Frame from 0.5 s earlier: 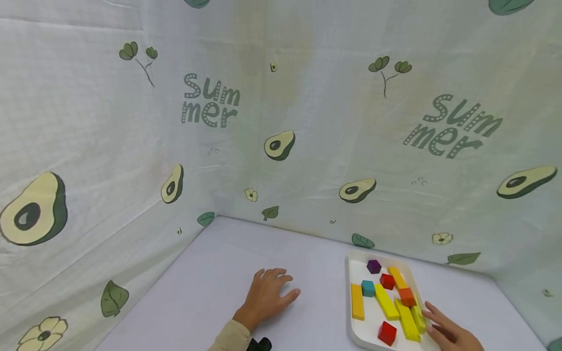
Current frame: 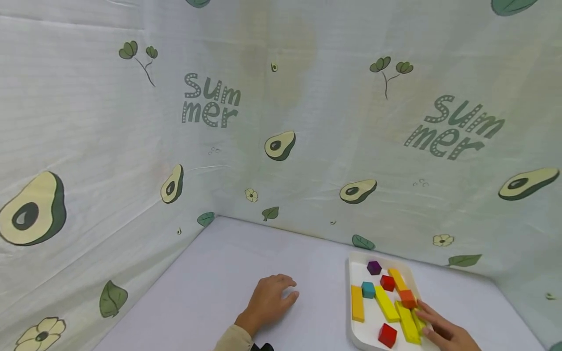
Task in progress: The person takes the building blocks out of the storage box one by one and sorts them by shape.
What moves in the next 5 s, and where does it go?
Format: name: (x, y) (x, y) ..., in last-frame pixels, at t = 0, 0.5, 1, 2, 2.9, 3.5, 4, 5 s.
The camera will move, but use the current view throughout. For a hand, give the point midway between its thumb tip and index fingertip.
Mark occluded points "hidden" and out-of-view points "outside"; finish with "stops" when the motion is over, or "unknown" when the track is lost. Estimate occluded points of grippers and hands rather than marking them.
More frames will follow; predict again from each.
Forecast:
left hand: (299, 293) (322, 301) (347, 295) (377, 288) (378, 288) (377, 292) (375, 295) (377, 287)

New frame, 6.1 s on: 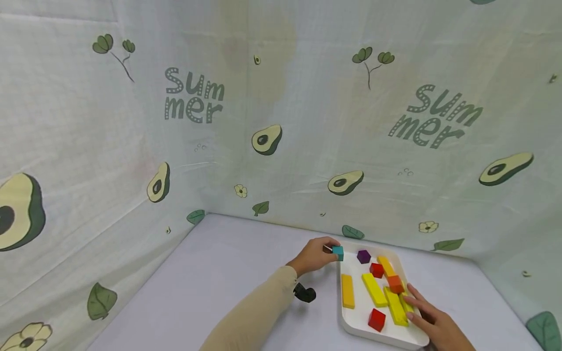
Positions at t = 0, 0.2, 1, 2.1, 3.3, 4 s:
teal cube block: (338, 253) (332, 251) (322, 254) (317, 263) stops
left hand: (344, 255) (337, 253) (325, 256) (320, 266) (322, 251) (358, 268)

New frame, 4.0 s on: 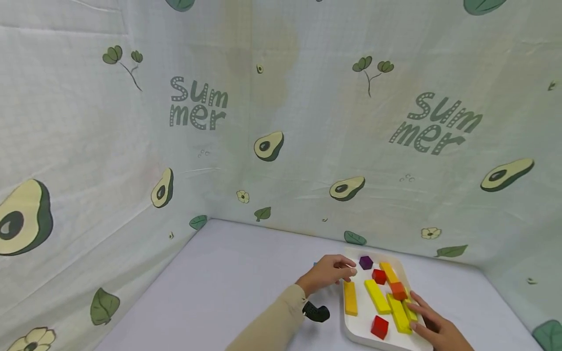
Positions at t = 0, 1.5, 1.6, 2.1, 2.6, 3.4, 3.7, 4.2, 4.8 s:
left hand: (360, 273) (390, 305) (392, 307) (390, 318) (388, 327) (388, 332) (387, 332) (388, 332) (389, 323)

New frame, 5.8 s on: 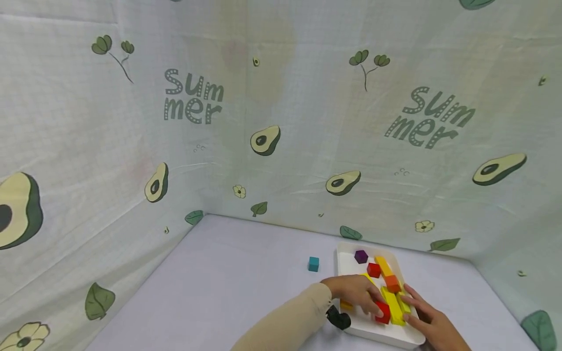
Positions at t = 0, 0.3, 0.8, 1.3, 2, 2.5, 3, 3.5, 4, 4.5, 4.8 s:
red cube block: (383, 312) (382, 306) (377, 295) (376, 291) (355, 277) (332, 264) (310, 259) (296, 260) (299, 258) (302, 261) (304, 262)
left hand: (389, 317) (388, 310) (383, 300) (383, 297) (361, 280) (338, 267) (316, 262) (299, 263) (302, 261) stops

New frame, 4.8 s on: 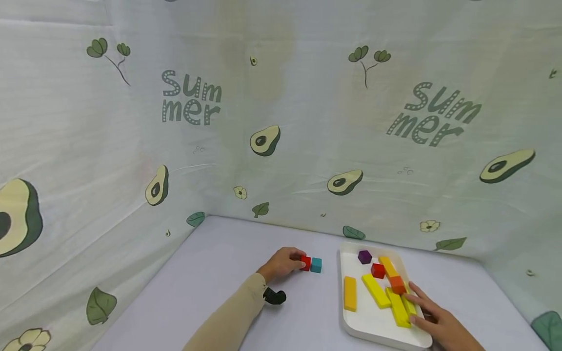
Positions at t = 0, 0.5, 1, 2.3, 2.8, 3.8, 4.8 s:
left hand: (308, 265) (308, 264) (306, 258) (373, 276) (386, 282) (400, 286) (403, 289)

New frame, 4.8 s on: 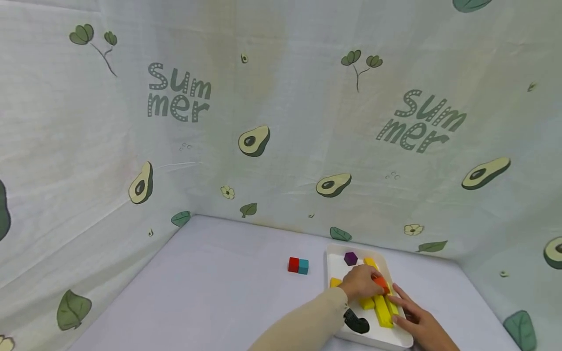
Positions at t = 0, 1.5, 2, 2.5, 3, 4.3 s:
orange cube block: (381, 285) (362, 271) (353, 261) (348, 258) (335, 258) (287, 252)
left hand: (388, 291) (370, 275) (364, 267) (357, 263) (343, 263) (292, 255)

